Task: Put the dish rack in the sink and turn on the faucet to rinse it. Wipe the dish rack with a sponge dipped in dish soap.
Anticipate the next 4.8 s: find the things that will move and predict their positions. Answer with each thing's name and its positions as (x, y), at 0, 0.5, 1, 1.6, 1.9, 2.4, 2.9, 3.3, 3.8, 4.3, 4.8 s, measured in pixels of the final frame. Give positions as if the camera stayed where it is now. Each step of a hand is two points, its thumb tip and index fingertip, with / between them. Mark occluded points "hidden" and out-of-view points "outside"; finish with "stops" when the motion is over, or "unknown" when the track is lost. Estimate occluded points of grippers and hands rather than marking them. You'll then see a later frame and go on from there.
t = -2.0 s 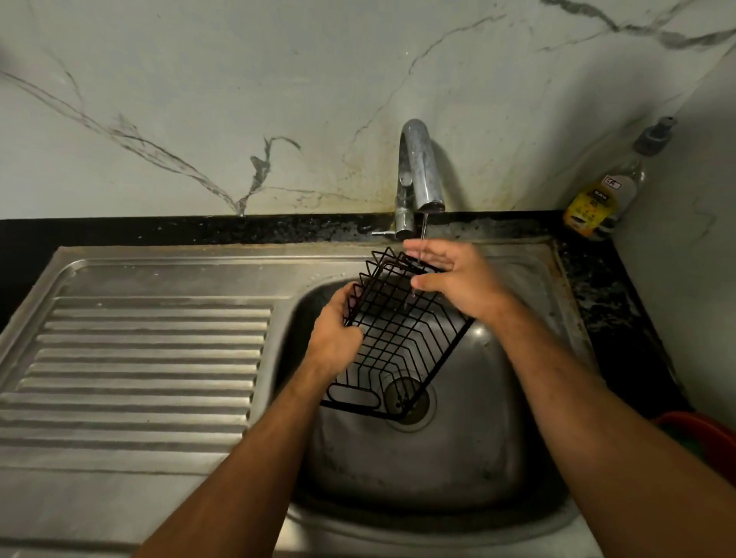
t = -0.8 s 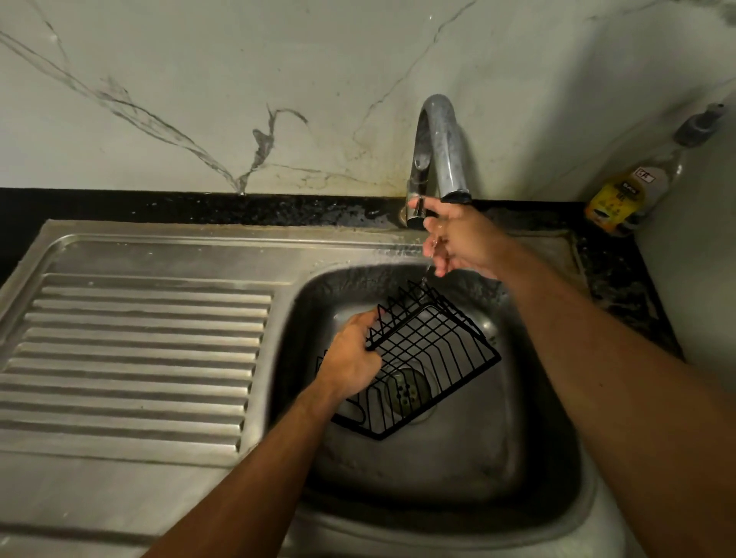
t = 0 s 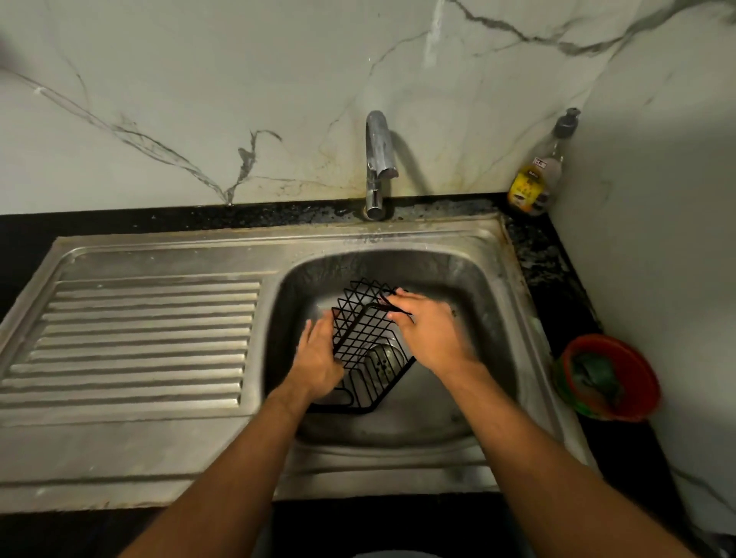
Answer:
black wire dish rack: (365, 345) (384, 349) (371, 336) (425, 331) (423, 341) (416, 362) (404, 363) (400, 367) (380, 365) (367, 371) (366, 370)
green sponge: (596, 374) (596, 374) (596, 374) (577, 369) (572, 363) (562, 359) (580, 359) (605, 352) (422, 316) (396, 331) (414, 330)
left hand: (338, 369)/(326, 311) (312, 361)/(303, 340) (314, 325)/(321, 304) (406, 318)/(418, 288) (413, 329)/(424, 296) (408, 351)/(421, 315) (401, 359)/(412, 313) (359, 379)/(400, 304) (355, 387)/(341, 304) (342, 393)/(336, 323) (347, 394)/(340, 316)
right hand: (390, 315)/(384, 296) (471, 341)/(464, 332) (462, 357)/(461, 359) (594, 368)/(598, 359) (591, 354)/(589, 353) (578, 351)/(567, 349) (599, 360)/(593, 344) (594, 370)/(606, 360) (422, 325)/(418, 323) (400, 339)/(379, 318) (412, 334)/(403, 314)

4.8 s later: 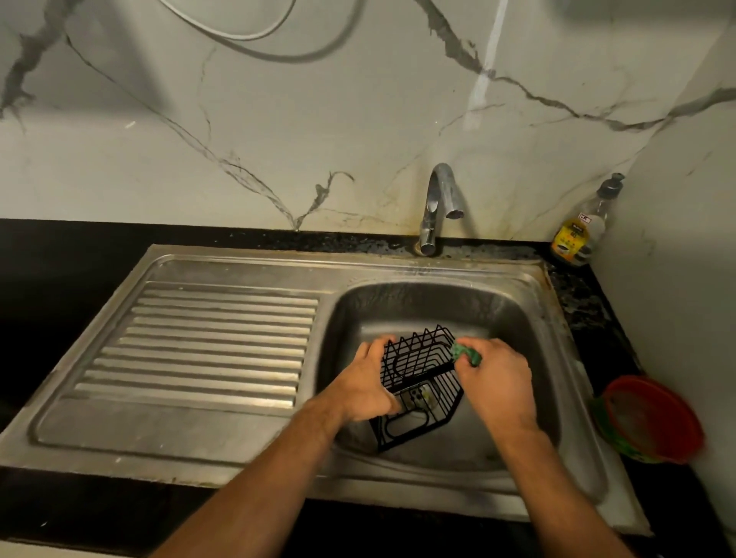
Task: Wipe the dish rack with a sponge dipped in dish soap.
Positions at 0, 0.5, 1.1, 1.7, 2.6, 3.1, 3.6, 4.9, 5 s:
green sponge: (465, 354) (396, 367) (411, 376) (424, 364) (410, 379) (405, 361) (412, 350) (439, 338) (434, 343)
right hand: (463, 358)/(456, 339) (407, 390)/(386, 374) (423, 390)/(408, 369) (439, 393)/(422, 374) (425, 395)/(407, 376) (420, 362)/(401, 348) (430, 358)/(415, 338) (440, 339)/(438, 323) (431, 354)/(426, 335)

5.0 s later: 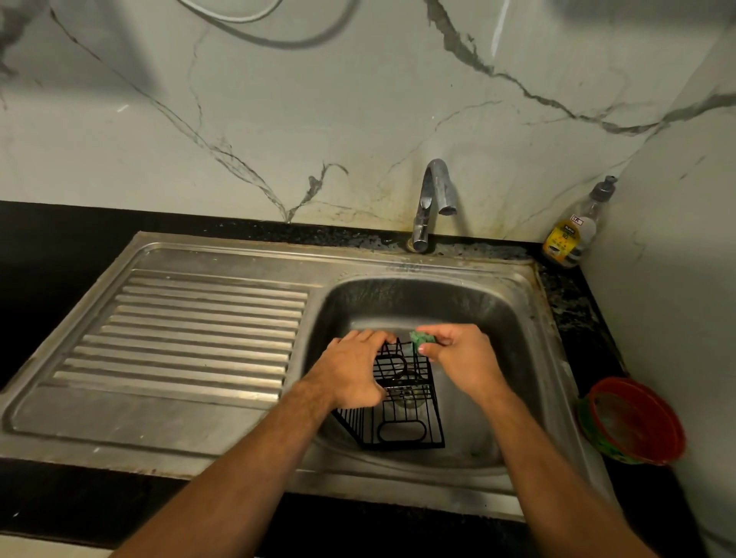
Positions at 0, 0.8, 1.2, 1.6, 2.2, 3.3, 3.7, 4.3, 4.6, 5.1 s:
black wire dish rack: (393, 395) (397, 397) (402, 394) (406, 392) (416, 399) (425, 400) (415, 398) (414, 404) stops
green sponge: (422, 339) (427, 351) (434, 371) (456, 350) (459, 378) (451, 336) (437, 352) (425, 362) (408, 359) (414, 366)
left hand: (382, 393)/(392, 332) (401, 406)/(403, 334) (396, 408)/(391, 347) (407, 408)/(401, 347) (420, 418)/(416, 352) (424, 417)/(418, 354) (408, 421)/(395, 358) (407, 426)/(390, 354) (405, 432)/(393, 371) (401, 436)/(396, 374)
right hand: (419, 350)/(414, 332) (421, 354)/(417, 349) (437, 368)/(429, 360) (450, 354)/(455, 347) (465, 391)/(457, 386) (449, 340)/(444, 327) (440, 347)/(430, 336) (428, 360)/(416, 358) (412, 361)/(394, 359) (420, 368)/(404, 364)

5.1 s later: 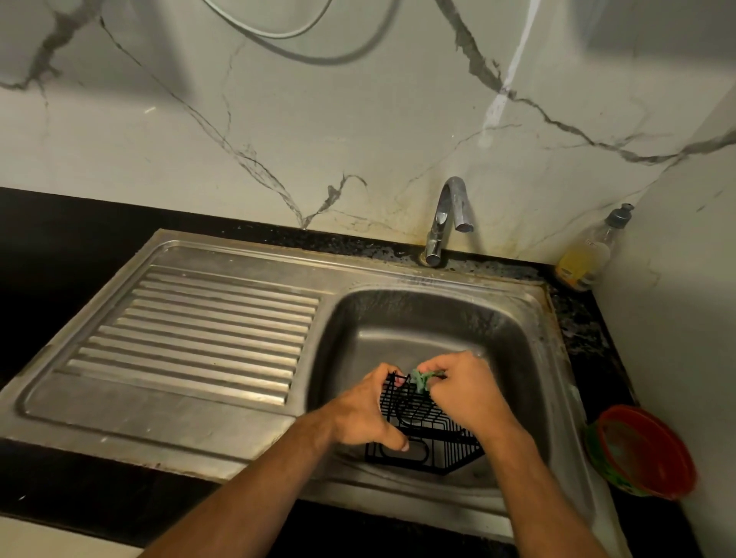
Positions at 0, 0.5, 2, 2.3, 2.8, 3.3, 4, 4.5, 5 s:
black wire dish rack: (420, 422) (417, 424) (422, 404) (421, 400) (412, 393) (413, 396) (430, 397) (447, 400) (475, 401)
green sponge: (422, 379) (406, 381) (388, 401) (378, 373) (415, 357) (400, 359) (430, 350) (448, 365) (502, 364)
left hand: (406, 448)/(403, 385) (404, 445)/(401, 385) (403, 433)/(393, 375) (403, 440)/(399, 371) (412, 398)/(392, 374) (397, 389)/(394, 385) (419, 403)/(419, 328) (450, 405)/(421, 321) (496, 400)/(457, 322)
right hand: (428, 381)/(412, 376) (412, 376)/(392, 368) (390, 394)/(388, 392) (383, 369)/(383, 366) (414, 361)/(407, 347) (410, 354)/(396, 346) (433, 345)/(422, 338) (457, 363)/(444, 346) (509, 362)/(507, 347)

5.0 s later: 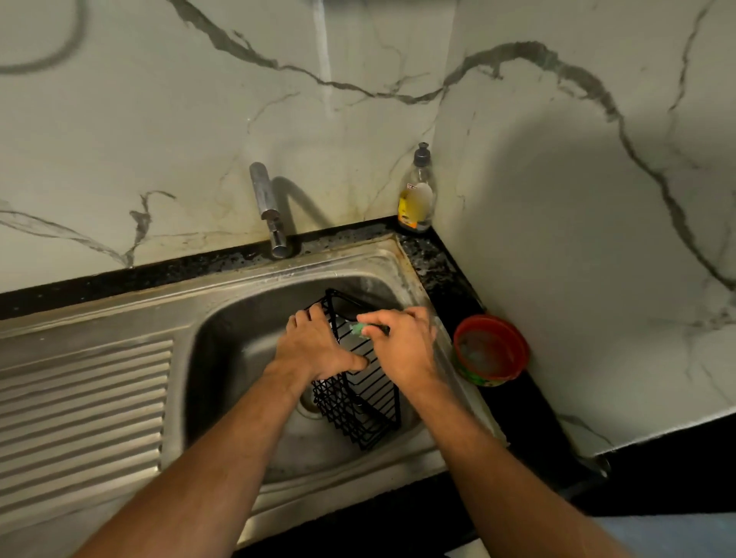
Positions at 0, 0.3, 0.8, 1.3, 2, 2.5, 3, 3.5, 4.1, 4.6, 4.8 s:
black wire dish rack: (353, 372) (365, 364) (367, 357) (368, 363) (349, 373) (313, 385) (293, 391) (295, 393) (299, 394) (281, 395) (281, 399)
green sponge: (359, 329) (454, 317) (467, 345) (466, 346) (472, 345) (376, 324) (283, 340) (281, 343) (289, 351) (274, 350) (283, 345)
left hand: (368, 363)/(316, 305) (384, 355)/(330, 296) (381, 341)/(325, 293) (389, 355)/(338, 298) (361, 372)/(304, 310) (327, 384)/(277, 309) (287, 362)/(242, 342) (280, 395)/(266, 338) (280, 401)/(265, 372) (277, 423)/(238, 364) (277, 380)/(249, 353)
right hand: (363, 325)/(358, 312) (464, 322)/(459, 312) (476, 349)/(470, 341) (471, 345)/(480, 340) (490, 347)/(475, 336) (369, 330)/(372, 314) (279, 350)/(271, 327) (278, 354)/(266, 339) (291, 355)/(276, 350) (274, 353)/(267, 344) (282, 347)/(278, 340)

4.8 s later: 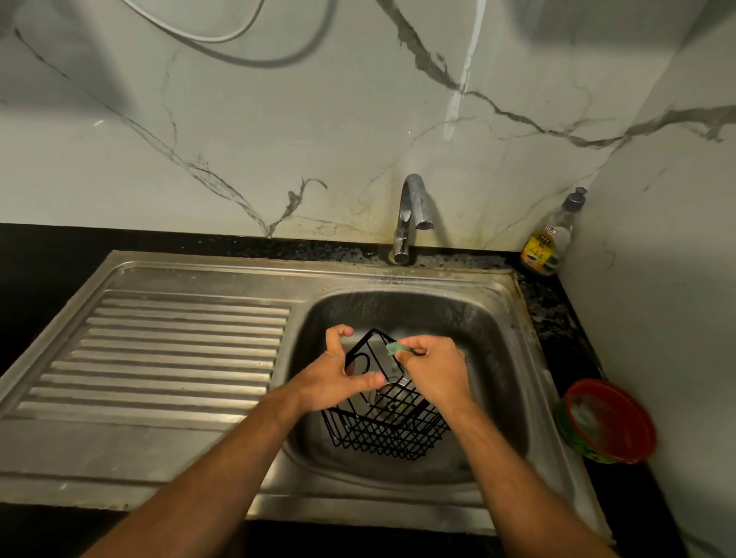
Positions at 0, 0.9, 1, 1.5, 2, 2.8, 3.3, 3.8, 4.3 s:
black wire dish rack: (383, 398) (392, 416) (392, 417) (397, 419) (399, 420) (394, 422) (396, 402) (393, 413) (391, 415)
green sponge: (397, 349) (406, 359) (404, 364) (418, 378) (425, 374) (409, 368) (381, 385) (380, 383) (372, 401)
left hand: (387, 380)/(360, 344) (362, 358)/(352, 326) (361, 351)/(359, 332) (386, 367)/(396, 370) (389, 378)/(408, 365) (383, 353)/(397, 374) (358, 364)/(372, 377) (362, 368)/(357, 396) (359, 355)/(348, 402)
right hand: (397, 350)/(393, 342) (401, 360)/(401, 350) (399, 359)/(403, 347) (408, 368)/(411, 367) (419, 378)/(414, 368) (404, 367)/(403, 358) (378, 388)/(371, 369) (372, 387)/(379, 379) (363, 398)/(367, 395)

